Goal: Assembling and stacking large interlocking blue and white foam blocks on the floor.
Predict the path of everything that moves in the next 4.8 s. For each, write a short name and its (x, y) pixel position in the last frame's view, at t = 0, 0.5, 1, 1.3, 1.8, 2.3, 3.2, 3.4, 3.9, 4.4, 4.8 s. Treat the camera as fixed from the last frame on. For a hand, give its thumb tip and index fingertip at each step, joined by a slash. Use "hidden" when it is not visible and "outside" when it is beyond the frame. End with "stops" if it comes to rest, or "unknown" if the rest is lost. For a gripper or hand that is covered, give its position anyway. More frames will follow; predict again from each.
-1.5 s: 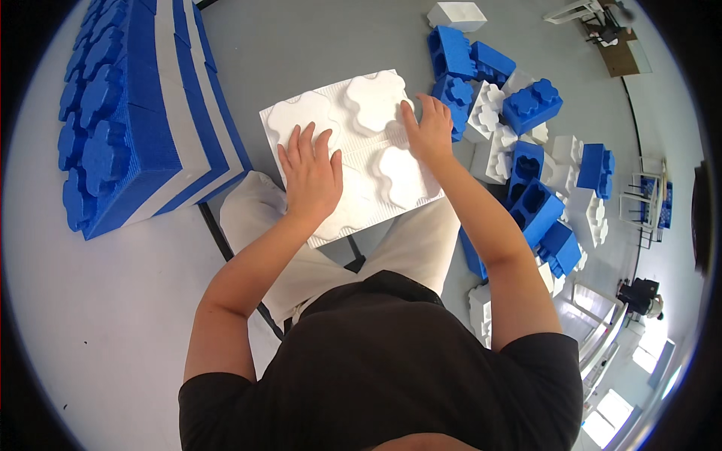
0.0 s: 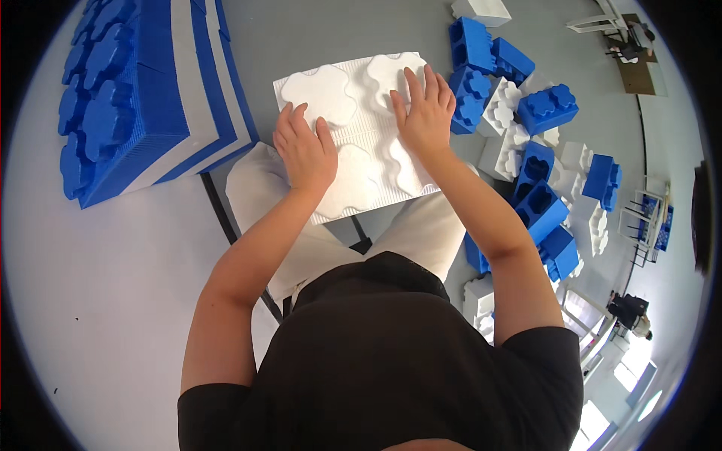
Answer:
blue two-stud foam block: (541, 213) (541, 213) (541, 213) (541, 213) (541, 213) (541, 213) (538, 216) (535, 217) (523, 218) (580, 133) (451, 170)
left hand: (323, 123)/(302, 106) (322, 121)/(309, 106) (325, 127)/(315, 112) (319, 118)/(311, 104) (352, 131)/(339, 104) (352, 139)/(339, 131) (345, 143)/(334, 142) (344, 144)/(334, 141) (355, 138)/(346, 132) (419, 188)/(415, 150) (414, 293)/(398, 229)
right hand: (395, 98)/(412, 74) (402, 98)/(414, 75) (403, 106)/(412, 87) (400, 98)/(409, 80) (387, 132)/(407, 98) (463, 142)/(476, 130) (511, 235)/(513, 232) (514, 236)/(516, 235) (524, 221)/(527, 217) (626, 205)/(616, 186) (521, 212)/(496, 183)

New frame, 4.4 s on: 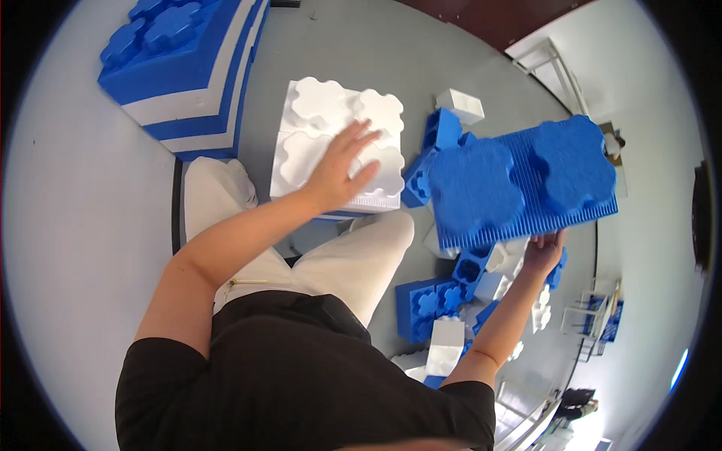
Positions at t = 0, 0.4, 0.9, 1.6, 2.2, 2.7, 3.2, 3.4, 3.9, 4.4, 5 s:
blue two-stud foam block: (521, 183) (395, 155) (321, 114) (323, 111) (321, 115) (309, 115) (315, 115) (324, 125) (321, 117) (350, 129) (343, 106)
left hand: (371, 169)/(375, 136) (353, 218)/(354, 145) (282, 104)/(292, 87) (288, 79)/(287, 61) (343, 45)/(332, 28) (322, 66)/(317, 47) (319, 64)/(314, 46) (323, 66)/(321, 45) (338, 64)/(334, 39) (350, 93)/(344, 77) (333, 58)/(316, 63)
right hand: (565, 231)/(554, 215) (459, 211)/(438, 190) (387, 104)/(364, 98) (405, 83)/(401, 78) (344, 33)/(350, 22) (330, 52)/(336, 35) (327, 51)/(335, 36) (330, 53)/(341, 38) (369, 106)/(379, 89) (373, 145)/(383, 131) (353, 134)/(368, 122)

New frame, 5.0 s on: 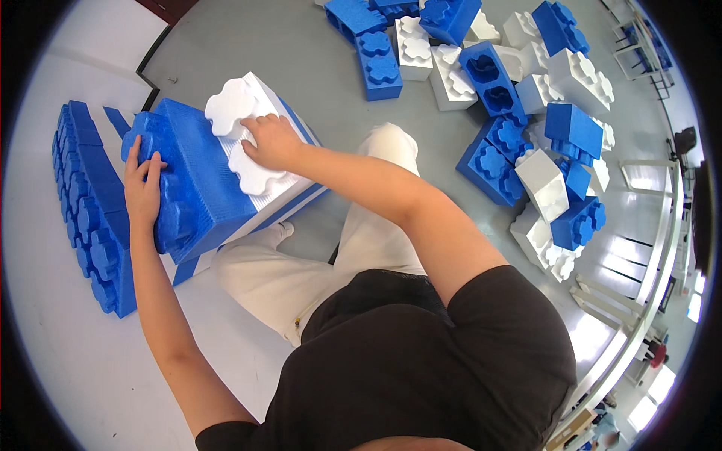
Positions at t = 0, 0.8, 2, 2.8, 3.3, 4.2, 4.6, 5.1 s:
blue two-stud foam block: (186, 178) (201, 171) (199, 156) (208, 155) (204, 159) stops
left hand: (155, 155)/(160, 164) (171, 136)/(168, 144) (180, 107)/(161, 92) (166, 78)/(154, 83) (163, 84)/(153, 86) (177, 108)/(147, 95) (182, 121)/(147, 95) (177, 143)/(151, 93)
right hand: (245, 146)/(245, 122) (256, 118)/(260, 109) (253, 111)/(264, 99) (259, 112)/(273, 101) stops

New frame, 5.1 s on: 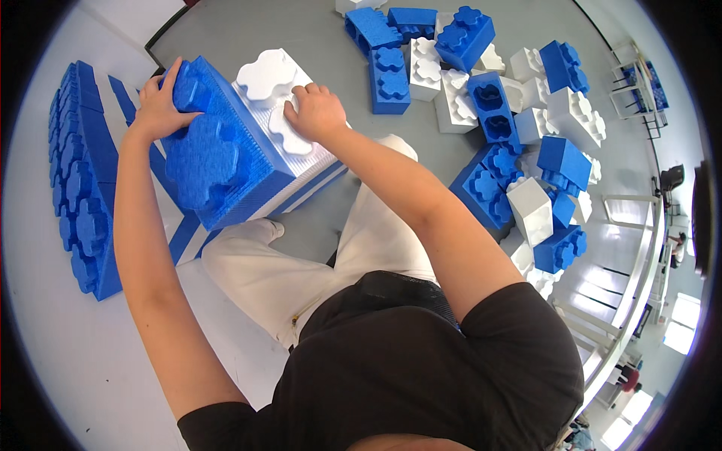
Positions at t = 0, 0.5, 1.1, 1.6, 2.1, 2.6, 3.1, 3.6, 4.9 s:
left hand: (197, 118)/(181, 60) (206, 97)/(174, 64) stops

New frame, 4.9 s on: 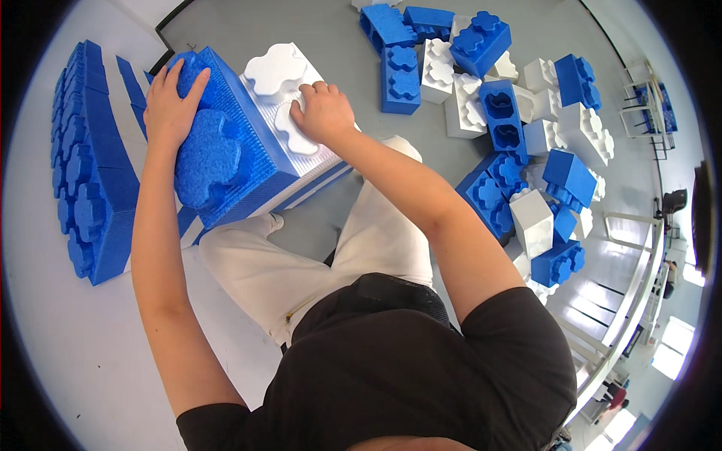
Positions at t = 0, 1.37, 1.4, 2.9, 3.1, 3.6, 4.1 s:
blue two-stud foam block: (221, 138) (208, 136) (208, 137) (207, 151) (210, 146) (210, 132) (208, 132)
left hand: (206, 75)/(176, 61) (196, 74)/(178, 54) (196, 73)/(178, 55) (208, 158)/(201, 121) (203, 162)/(198, 127) (197, 173)/(194, 136) (196, 195)/(185, 162)
right hand: (294, 107)/(305, 93) (281, 117)/(294, 103) (281, 117)/(294, 103) (273, 122)/(285, 109) (272, 126)/(282, 110) (272, 127)/(277, 98) (382, 95)/(393, 70)

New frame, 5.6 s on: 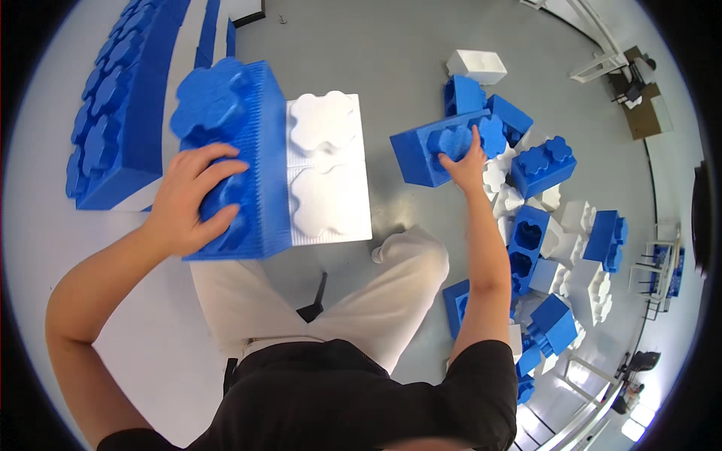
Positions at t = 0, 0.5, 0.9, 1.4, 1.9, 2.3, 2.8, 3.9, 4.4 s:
blue two-stud foam block: (231, 161) (212, 175) (214, 174) (213, 171) (218, 170) (215, 169) (213, 166) (219, 164) (251, 130)
blue two-stud foam block: (447, 147) (354, 116) (307, 159) (306, 156) (315, 150) (311, 158) (342, 139) (351, 147) (379, 110)
left hand: (226, 213)/(235, 169) (240, 192)/(244, 153) (243, 185)/(247, 148) (240, 186)/(242, 151) (242, 184)/(245, 150) (238, 186)/(240, 154) (237, 194)/(239, 159) (346, 226)/(346, 166) (212, 108)/(225, 69)
right hand: (440, 159)/(474, 128) (430, 235)/(425, 107) (347, 244)/(292, 153) (345, 234)/(281, 143) (351, 228)/(295, 132) (270, 79)/(273, 7) (277, 64)/(306, 19) (314, 53)/(344, 24) (385, 69)/(424, 90)

